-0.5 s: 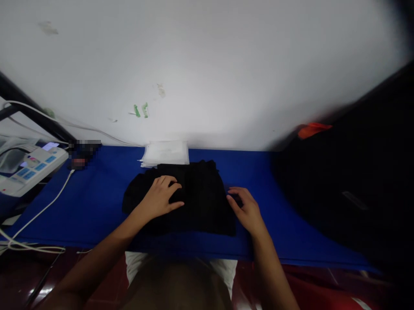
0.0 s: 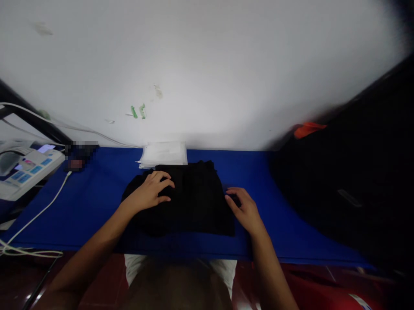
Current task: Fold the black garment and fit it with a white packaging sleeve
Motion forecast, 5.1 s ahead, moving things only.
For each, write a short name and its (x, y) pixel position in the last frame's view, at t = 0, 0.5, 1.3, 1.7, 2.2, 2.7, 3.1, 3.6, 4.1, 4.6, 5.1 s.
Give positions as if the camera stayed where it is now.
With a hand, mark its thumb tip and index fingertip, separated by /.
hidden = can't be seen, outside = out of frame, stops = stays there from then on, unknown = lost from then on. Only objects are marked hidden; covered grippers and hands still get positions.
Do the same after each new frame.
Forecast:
black garment: (189, 188) (188, 188) (191, 194) (181, 205) (189, 188) (194, 190) (192, 194) (195, 198) (194, 191) stops
left hand: (170, 198)/(173, 188) (163, 202)/(169, 193) (171, 194)/(177, 185) (177, 204)/(181, 198) (182, 187)/(183, 173) (188, 190)/(189, 176) (188, 202)/(194, 183) (181, 203)/(200, 193) (184, 193)/(195, 179) (169, 166)/(168, 162) (157, 162)/(159, 161)
right hand: (227, 195)/(226, 193) (226, 195)/(226, 193) (214, 203)/(215, 185) (187, 220)/(181, 186) (198, 202)/(195, 189) (200, 199)/(200, 179) (199, 204)/(196, 184) (202, 198)/(206, 178) (192, 207)/(201, 177) (192, 203)/(195, 179) (192, 203)/(195, 179)

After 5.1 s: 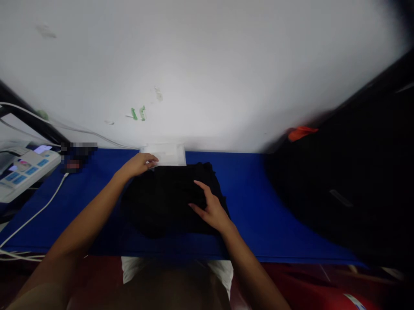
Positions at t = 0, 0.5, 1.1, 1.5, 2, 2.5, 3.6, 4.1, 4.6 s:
black garment: (194, 195) (203, 193) (192, 200) (189, 199) (185, 195) (185, 195) hidden hidden hidden
white packaging sleeve: (164, 155) (166, 155) (176, 171) (180, 176) (176, 174) (174, 173) (180, 183) (178, 187) (180, 189)
left hand: (156, 163)/(158, 163) (156, 166)/(163, 165) (168, 192)/(189, 179) (171, 200)/(187, 192) (171, 198)/(184, 181) (169, 199)/(188, 180) (182, 212)/(203, 186) (173, 217)/(198, 191) (174, 220)/(195, 200)
right hand: (191, 204)/(194, 180) (204, 201)/(205, 181) (195, 212)/(192, 207) (195, 213)/(201, 209) (202, 210)/(187, 192) (200, 208)/(187, 194) (188, 210)/(181, 190) (185, 203)/(178, 196) (186, 205)/(180, 198)

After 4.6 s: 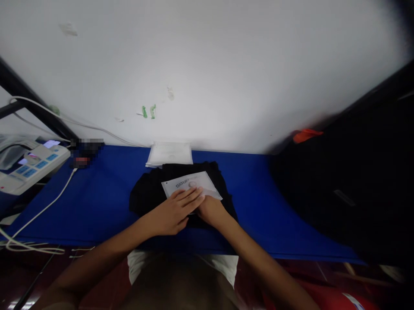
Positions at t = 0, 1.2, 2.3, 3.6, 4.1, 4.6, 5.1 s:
white packaging sleeve: (190, 186) (191, 186) (185, 189) (217, 155) stops
black garment: hidden hidden hidden (183, 209) (192, 188) (189, 176) (192, 186)
left hand: (184, 216)/(206, 196) (180, 199)/(183, 201) (173, 194)/(174, 195) (163, 208)/(168, 206) (164, 181)/(164, 180) (170, 171)/(174, 163) (176, 199)/(183, 198)
right hand: (194, 203)/(188, 196) (194, 195)/(190, 195) (196, 194)/(191, 188) (203, 221)/(198, 193) (224, 196)/(220, 190) (209, 176)/(207, 168) (207, 181)/(203, 177)

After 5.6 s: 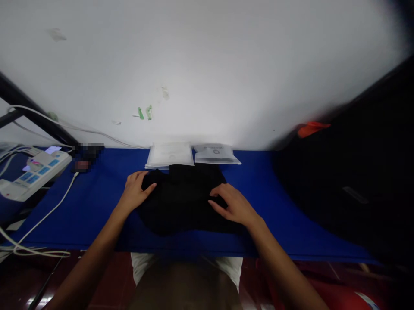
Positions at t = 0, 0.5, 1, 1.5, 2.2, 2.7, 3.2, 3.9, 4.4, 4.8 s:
black garment: (182, 189) (181, 190) (184, 193) (184, 191) (175, 190) (183, 186) (185, 187) (188, 188) (197, 188) (201, 191)
left hand: (155, 182)/(150, 173) (145, 180)/(145, 178) (154, 196)/(154, 193) (154, 202)/(150, 193) (138, 183)/(129, 174) (161, 183)/(158, 173) (158, 186)/(150, 177) (160, 186)/(154, 184) (180, 193)/(181, 181) (185, 194)/(193, 187)
right hand: (211, 199)/(211, 197) (211, 196)/(209, 197) (212, 195)/(211, 197) (213, 193)/(212, 196) (214, 194)/(213, 197) (216, 193)/(215, 195) (217, 192)/(215, 194) (217, 192)/(215, 194) (217, 192)/(215, 194) (210, 203)/(210, 186)

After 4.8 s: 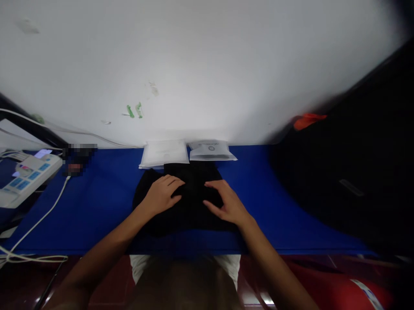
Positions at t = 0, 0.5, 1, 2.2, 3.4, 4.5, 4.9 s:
black garment: (195, 190) (212, 193) (213, 191) (193, 198) hidden hidden hidden
white packaging sleeve: (165, 152) (165, 152) (164, 153) (192, 179) (196, 191) (196, 189) (188, 189)
left hand: (180, 194)/(187, 186) (167, 168)/(167, 165) (152, 163)/(154, 162) (179, 210)/(196, 186) (187, 209)/(193, 212) (190, 202)/(196, 205) (168, 201)/(171, 202)
right hand: (205, 202)/(204, 184) (208, 198)/(212, 193) (208, 196)/(213, 194) (207, 209)/(195, 204) (201, 204)/(196, 193) (208, 202)/(204, 203) (218, 187)/(214, 183)

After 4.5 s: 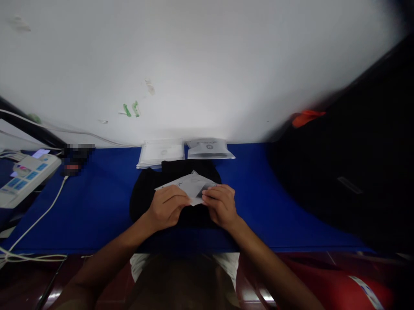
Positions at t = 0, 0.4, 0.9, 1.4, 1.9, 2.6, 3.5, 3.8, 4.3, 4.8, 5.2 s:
white packaging sleeve: (191, 187) (184, 188) (191, 189) (212, 167) (219, 170) (211, 154) (216, 146) (213, 146) stops
black garment: hidden hidden hidden hidden hidden hidden hidden (176, 212) (165, 209) (182, 183) (185, 175)
left hand: (186, 200)/(192, 204) (163, 199)/(166, 201) (175, 209)/(177, 207) (166, 216)/(167, 203) (160, 235)/(168, 201) (150, 225)/(166, 204) (145, 219)/(163, 208) (145, 220)/(161, 210) (144, 205)/(152, 202) (144, 180)/(148, 173) (168, 172)/(166, 162)
right hand: (205, 201)/(201, 201) (215, 185)/(211, 181) (209, 196)/(202, 180) (233, 177)/(223, 162) (232, 179)/(224, 165) (232, 158)/(225, 146) (220, 158)/(216, 152) (215, 155)/(211, 156) (187, 217)/(176, 198) (217, 182)/(215, 175) (205, 170)/(201, 166)

